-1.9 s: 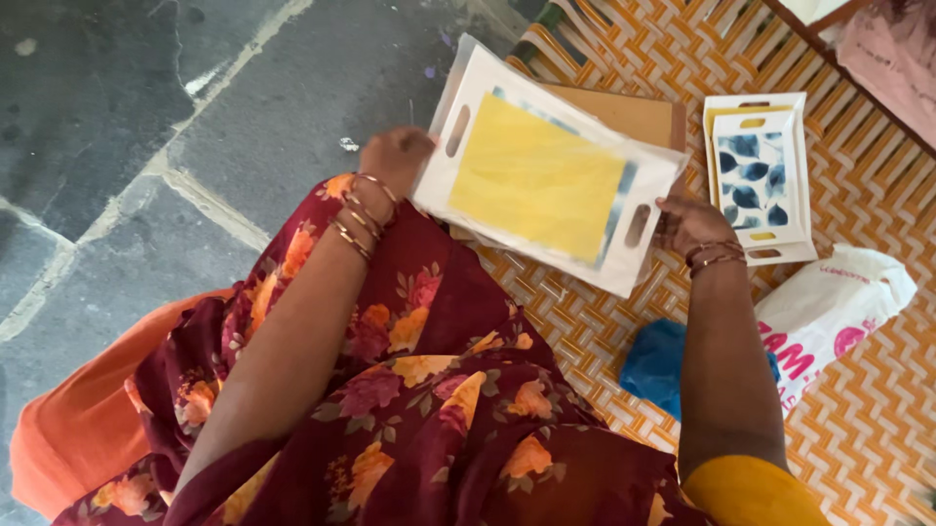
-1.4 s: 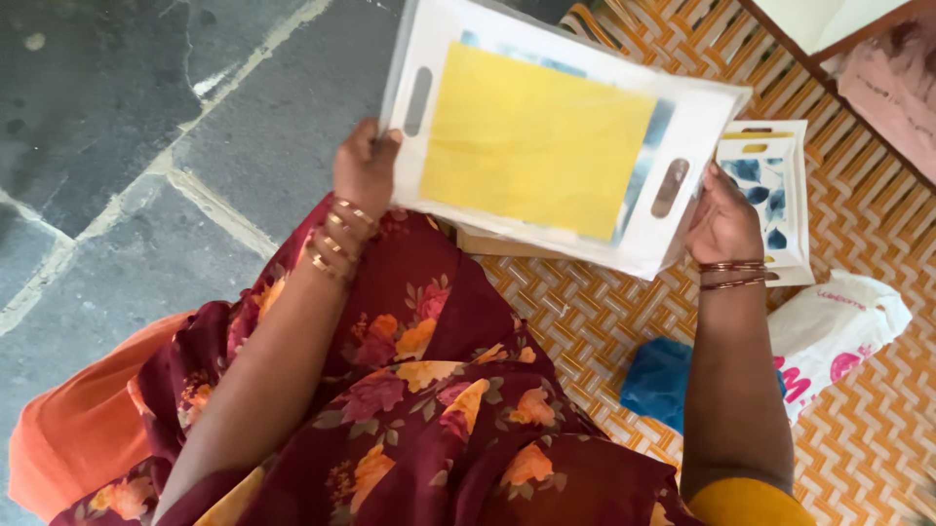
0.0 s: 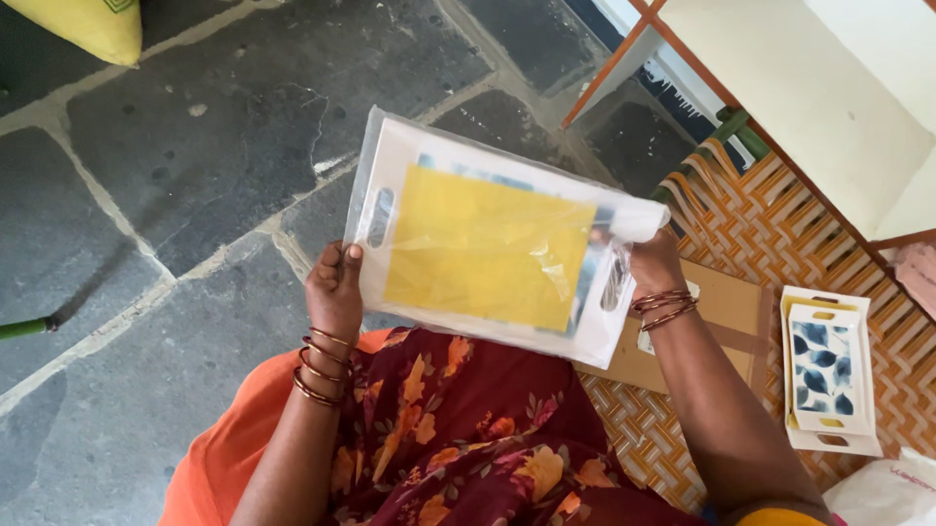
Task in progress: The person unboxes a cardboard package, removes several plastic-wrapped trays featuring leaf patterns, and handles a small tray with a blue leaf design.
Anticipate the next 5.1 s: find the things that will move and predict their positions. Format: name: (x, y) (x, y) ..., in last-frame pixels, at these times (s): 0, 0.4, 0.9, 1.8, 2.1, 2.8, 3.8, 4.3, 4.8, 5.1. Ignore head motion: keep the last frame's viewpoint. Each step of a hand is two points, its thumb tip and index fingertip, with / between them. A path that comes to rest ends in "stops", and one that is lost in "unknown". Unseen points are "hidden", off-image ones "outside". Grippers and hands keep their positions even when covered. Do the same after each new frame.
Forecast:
large white tray with blue leaf pattern: (502, 243) (513, 257) (560, 282) (555, 226) (505, 291) (506, 283) (496, 281) stops
yellow paper sheet: (488, 248) (503, 263) (550, 287) (546, 229) (494, 295) (491, 289) (695, 204) (786, 200) (812, 193) (723, 208)
clear plastic sleeve: (494, 238) (473, 241) (390, 255) (332, 374) (332, 374) hidden hidden hidden hidden hidden
left hand: (356, 246)/(365, 249) (332, 239)/(342, 252) (216, 258)/(233, 265) (329, 264)/(298, 250) (343, 271)/(382, 288) (384, 281)/(377, 307) (391, 292)/(389, 281) (387, 296)/(383, 276) stops
right hand: (596, 235)/(607, 214) (612, 252)/(620, 223) (657, 272)/(656, 243) (670, 238)/(675, 214) (611, 244)/(614, 220) (580, 241)/(588, 220) (765, 204)/(827, 164) (819, 246)/(842, 219) (832, 248)/(835, 222) (683, 238)/(689, 223)

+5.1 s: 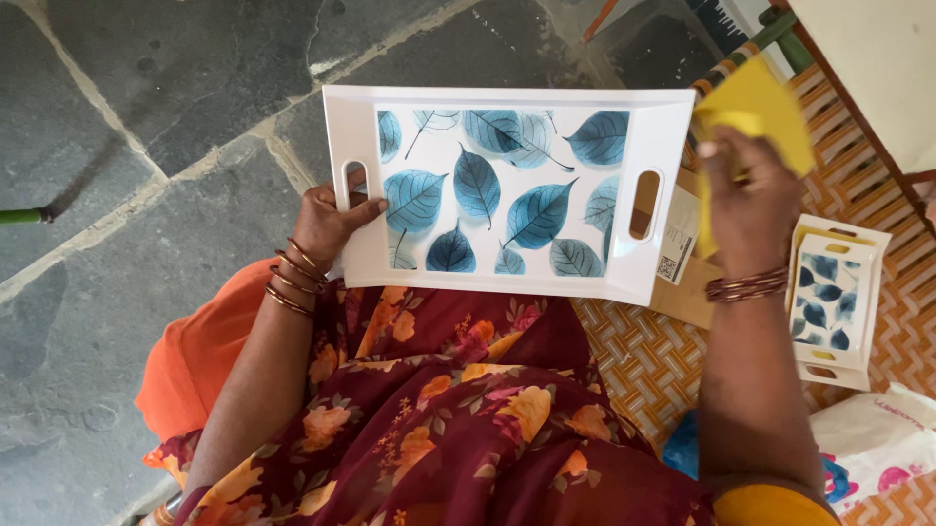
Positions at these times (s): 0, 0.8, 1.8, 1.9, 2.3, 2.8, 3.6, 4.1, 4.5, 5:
large white tray with blue leaf pattern: (502, 191) (499, 187) (476, 165) (473, 162) (475, 161) (480, 160) (485, 163) (486, 169) (487, 172) (499, 177)
yellow paper sheet: (758, 117) (614, 195) (708, 213) (701, 210) (676, 226) (620, 278) (614, 316) stops
left hand: (384, 207)/(379, 181) (375, 196)/(375, 202) (367, 188)/(367, 187) (366, 187)/(366, 184) (365, 185)/(365, 183) (368, 182)/(369, 184) (370, 182)/(372, 184) (366, 177)/(370, 194) (367, 178)/(371, 192) (374, 179)/(375, 207)
right hand: (708, 152)/(716, 135) (619, 187)/(627, 181) (723, 263)/(739, 239) (713, 267)/(735, 244) (671, 278)/(706, 254) (624, 305)/(628, 276) (621, 392)/(596, 369) (632, 240)/(637, 231) (516, 290)/(523, 242) (421, 306)/(398, 242)

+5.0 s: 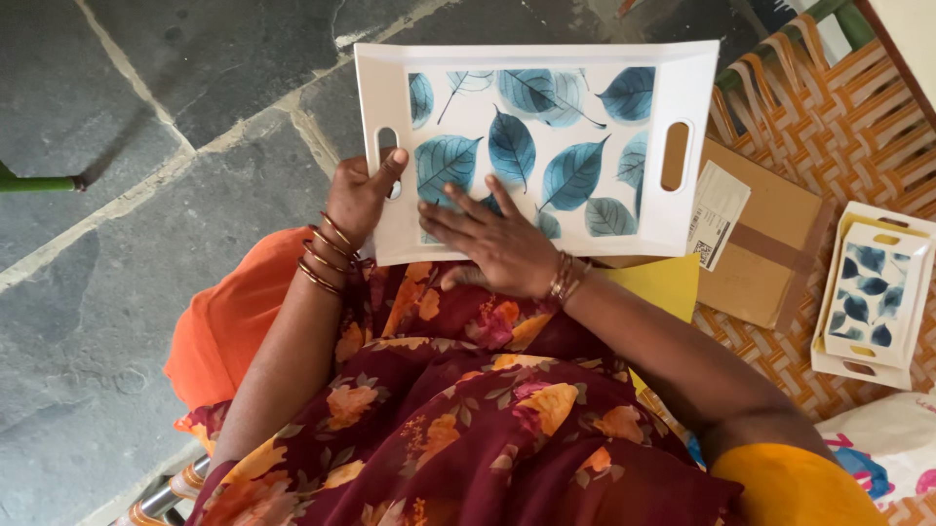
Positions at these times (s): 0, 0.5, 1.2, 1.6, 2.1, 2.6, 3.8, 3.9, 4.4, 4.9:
large white tray with blue leaf pattern: (529, 153) (535, 146) (541, 146) (540, 146) (503, 131) (511, 131) (513, 136) (514, 137) (507, 138) (506, 135)
yellow paper sheet: (658, 289) (658, 289) (658, 289) (658, 289) (658, 289) (668, 313) (672, 140) (586, 136) (487, 141) (489, 141)
left hand: (401, 153)/(400, 182) (412, 160)/(402, 194) (411, 161)/(402, 192) (400, 155)/(403, 172) (382, 146)/(379, 173) (386, 150)/(392, 159) (377, 144)/(384, 182) (379, 145)/(385, 184) (408, 166)/(405, 162) (409, 164)/(405, 156)
right hand: (447, 285)/(423, 219) (428, 187)/(416, 105) (588, 138)/(623, 77) (695, 124)/(689, 123) (737, 195)/(732, 189) (672, 277)/(687, 248) (580, 159)/(574, 149) (511, 170)/(510, 167) (419, 235)/(430, 196) (676, 127)/(734, 81)

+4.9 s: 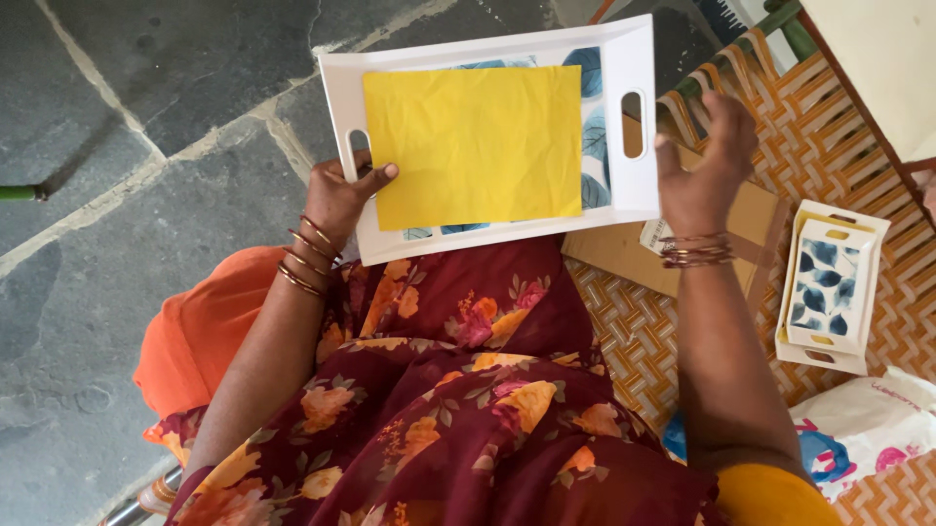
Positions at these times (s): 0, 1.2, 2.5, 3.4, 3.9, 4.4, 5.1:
large white tray with blue leaf pattern: (490, 143) (496, 142) (658, 195) (682, 206) stops
yellow paper sheet: (474, 148) (485, 146) (646, 189) (675, 200) stops
clear plastic sleeve: hidden hidden (370, 211) (324, 138) (362, 149) (477, 185) (478, 200)
left hand: (395, 171)/(391, 164) (373, 157)/(373, 189) (318, 131)/(359, 148) outside/(118, 31) (24, 132)/(137, 105) (461, 155)/(451, 120) (455, 142)/(471, 145)
right hand: (651, 135)/(703, 92) (643, 133)/(647, 120) (742, 249)/(734, 251) (602, 117)/(612, 83) (506, 117)/(504, 109) (489, 186)/(499, 170) (529, 181)/(520, 183)

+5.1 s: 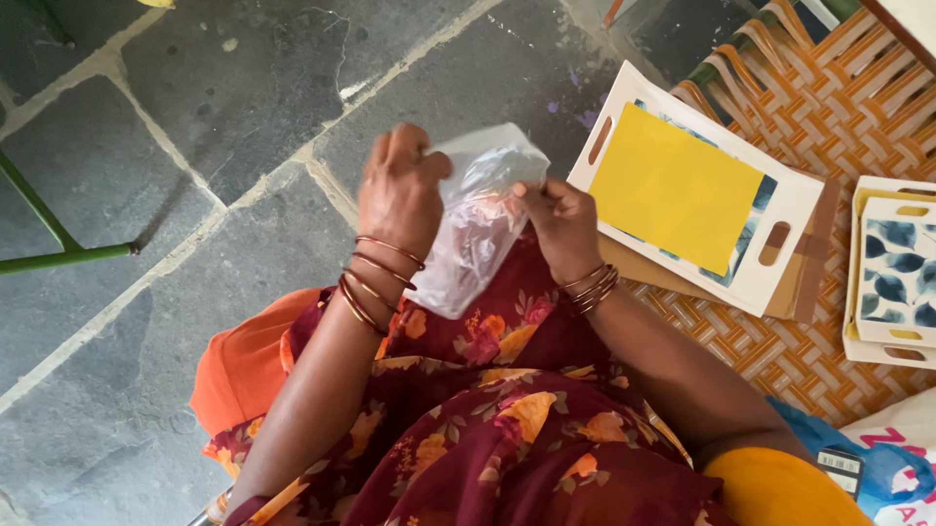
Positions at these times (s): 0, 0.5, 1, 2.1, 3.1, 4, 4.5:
large white tray with blue leaf pattern: (686, 193) (686, 193) (686, 193) (671, 200) (602, 198) (633, 254) (633, 203)
yellow paper sheet: (676, 187) (676, 187) (676, 187) (660, 195) (596, 197) (627, 251) (626, 198)
clear plastic sleeve: (471, 216) (449, 176) (464, 148) (488, 169) (449, 153) (409, 104) (421, 69)
left hand: (435, 165)/(451, 166) (363, 155)/(363, 141) (373, 180)/(406, 97) (428, 177)/(453, 94) (433, 166)/(451, 82) (417, 157)/(449, 67) (439, 154)/(497, 96)
right hand: (519, 191)/(513, 193) (528, 177)/(539, 183) (548, 154)/(555, 155) (770, 234)/(769, 245) (708, 231)/(689, 241) (789, 207)/(766, 219) (789, 187)/(769, 190)

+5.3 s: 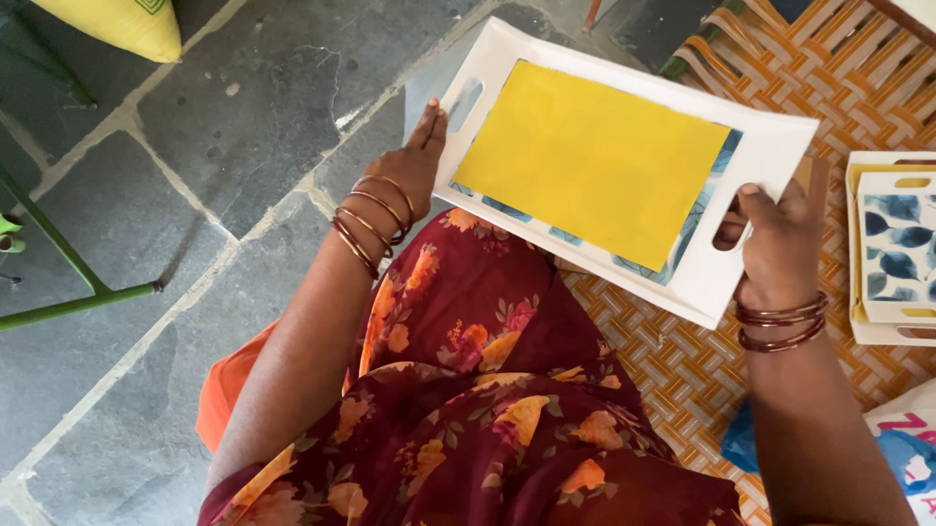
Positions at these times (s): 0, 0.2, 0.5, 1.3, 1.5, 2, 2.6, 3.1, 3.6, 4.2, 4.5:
large white tray with blue leaf pattern: (600, 169) (605, 180) (606, 172) (605, 166) (595, 156) (604, 137) (567, 139) (546, 134) (548, 132) (501, 142) (498, 127)
yellow paper sheet: (591, 162) (595, 173) (591, 166) (590, 163) (580, 154) (587, 134) (550, 143) (530, 137) (531, 130) (487, 147) (484, 134)
clear plastic sleeve: (431, 88) (454, 69) (446, 75) (468, 60) (464, 40) (441, 81) (407, 221) (377, 128) (373, 104) (388, 138) (396, 132)
left hand: (409, 185)/(440, 109) (414, 173)/(440, 94) (443, 145)/(463, 78) (441, 103)/(456, 38) (440, 82)/(453, 14) (452, 91)/(452, 57) (417, 126)/(416, 47) (422, 155)/(440, 82) (402, 179)/(425, 107) (396, 121)/(399, 41) (405, 102)/(406, 14)
right hand: (747, 188)/(739, 176) (751, 183)/(747, 162) (745, 170)/(745, 164) (739, 178)/(747, 158) (735, 163)/(740, 144) (756, 90)/(750, 93) (708, 81)/(700, 85) (674, 92)/(665, 85) (688, 89)/(675, 75) (611, 111)/(610, 81) (598, 90)/(603, 65)

